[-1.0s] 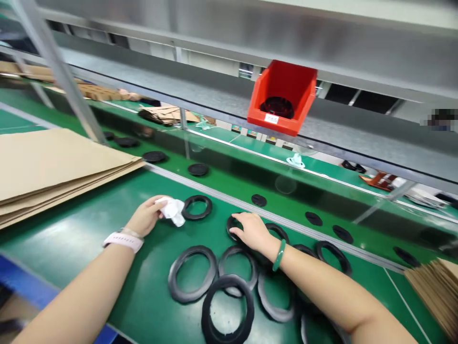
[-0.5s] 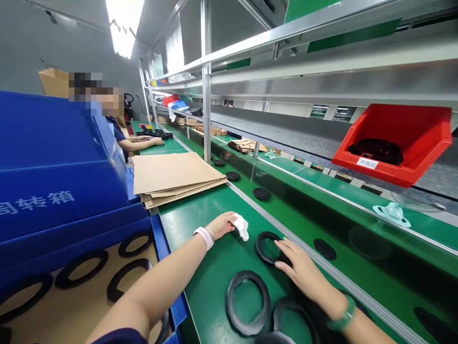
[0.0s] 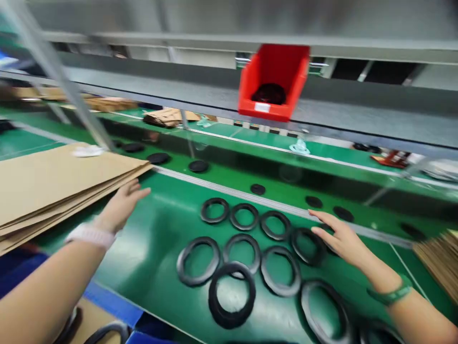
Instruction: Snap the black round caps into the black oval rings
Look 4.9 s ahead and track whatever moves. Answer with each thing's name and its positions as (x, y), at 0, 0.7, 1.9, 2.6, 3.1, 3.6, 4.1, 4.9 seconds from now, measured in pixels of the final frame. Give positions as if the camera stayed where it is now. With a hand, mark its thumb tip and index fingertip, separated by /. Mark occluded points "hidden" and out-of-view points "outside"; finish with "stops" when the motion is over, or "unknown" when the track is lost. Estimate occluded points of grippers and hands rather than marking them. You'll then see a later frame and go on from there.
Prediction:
black oval ring: (215, 210) (215, 210) (223, 204) (323, 259) (305, 272) (311, 260) (312, 258) (314, 261)
black round cap: (258, 189) (258, 189) (277, 199) (350, 242) (317, 252) (326, 259) (321, 259) (312, 262)
left hand: (165, 195)/(161, 187) (247, 233)/(247, 227) (232, 212)/(228, 212) (309, 247)/(311, 259) (308, 274)/(294, 266) (318, 283)/(300, 255) (319, 280)/(302, 256) (320, 283)/(304, 261)
right hand: (314, 227)/(308, 213) (374, 255)/(370, 268) (277, 196)/(276, 197) (349, 236)/(345, 236) (317, 252)/(316, 249) (330, 262)/(321, 261) (326, 261)/(317, 266) (312, 266)/(308, 261)

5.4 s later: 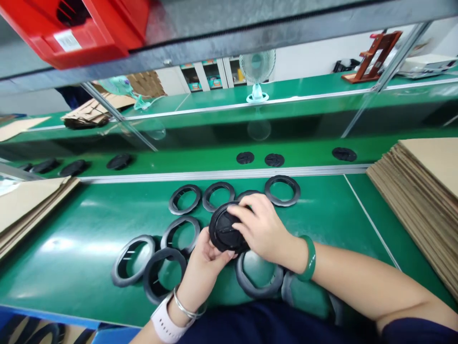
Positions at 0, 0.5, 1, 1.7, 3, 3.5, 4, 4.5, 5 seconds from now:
black oval ring: (230, 228) (236, 231) (231, 234) (190, 165) (172, 156) stops
black oval ring: (185, 200) (185, 200) (185, 200) (185, 200) (169, 182) (234, 220) (238, 216) stops
black round cap: (230, 228) (236, 231) (231, 234) (190, 164) (172, 155) stops
black round cap: (245, 158) (245, 158) (245, 158) (245, 158) (252, 173) (247, 213) (239, 216) stops
left hand: (237, 249)/(225, 232) (236, 242)/(226, 223) (223, 234)/(223, 226) (187, 170)/(188, 164) (165, 195)/(167, 191) (243, 246)/(232, 229) (247, 239)/(232, 222) stops
right hand: (237, 221)/(230, 209) (240, 215)/(243, 212) (233, 242)/(232, 218) (255, 182)/(255, 179) (245, 174)/(252, 174) (251, 212)/(247, 212) (243, 219)/(240, 220) (242, 218)/(244, 223) (246, 221)/(236, 209)

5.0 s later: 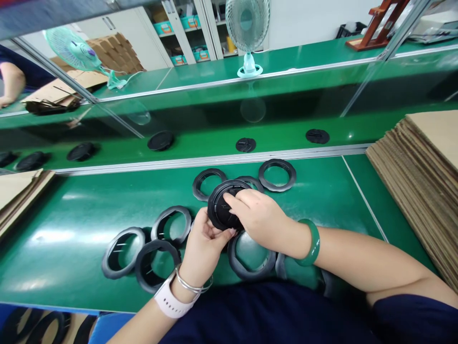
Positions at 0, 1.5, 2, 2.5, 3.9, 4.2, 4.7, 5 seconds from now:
black oval ring: (229, 205) (224, 218) (166, 124) (183, 140) stops
black oval ring: (210, 184) (210, 184) (210, 184) (210, 186) (234, 216) stops
black round cap: (230, 205) (225, 217) (164, 123) (183, 138) stops
black round cap: (245, 145) (245, 145) (228, 145) (230, 144) (233, 217) stops
left hand: (239, 228)/(223, 213) (222, 222)/(219, 212) (171, 132)/(163, 126) (207, 168)/(203, 167) (241, 236)/(229, 220) (241, 236)/(230, 222) stops
right hand: (237, 210)/(225, 197) (225, 216)/(228, 199) (230, 146)/(228, 143) (233, 143)/(232, 144) (238, 217)/(237, 220) stops

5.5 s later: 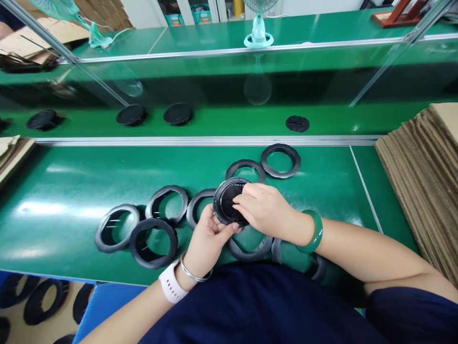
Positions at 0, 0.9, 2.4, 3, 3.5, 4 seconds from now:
black oval ring: (234, 203) (231, 204) (252, 182) (251, 177) (228, 124) (212, 121)
black oval ring: (154, 243) (154, 243) (154, 243) (154, 219) (205, 194) (212, 183)
black round cap: (234, 203) (231, 204) (254, 181) (253, 176) (228, 123) (211, 120)
black round cap: (297, 123) (297, 123) (297, 123) (297, 123) (297, 123) (271, 121)
left hand: (242, 222)/(229, 210) (240, 224)/(224, 209) (210, 264)/(205, 237) (103, 246)/(126, 237) (180, 201)/(195, 187) (187, 179)/(208, 182)
right hand: (236, 204)/(239, 207) (233, 203)/(228, 194) (241, 186)/(245, 172) (244, 171)/(245, 169) (213, 117)/(213, 114) (262, 117)/(265, 116)

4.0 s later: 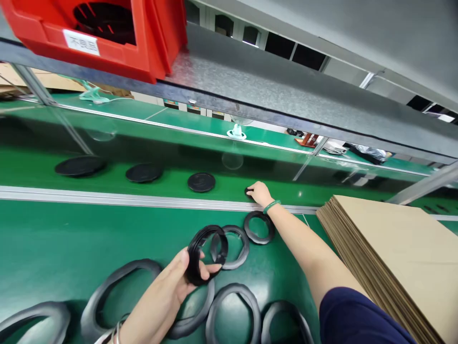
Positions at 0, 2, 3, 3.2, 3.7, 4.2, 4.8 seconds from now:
black oval ring: (207, 254) hidden hidden hidden hidden (217, 260) (217, 263)
black round cap: (249, 191) hidden hidden hidden hidden (220, 260) (217, 265)

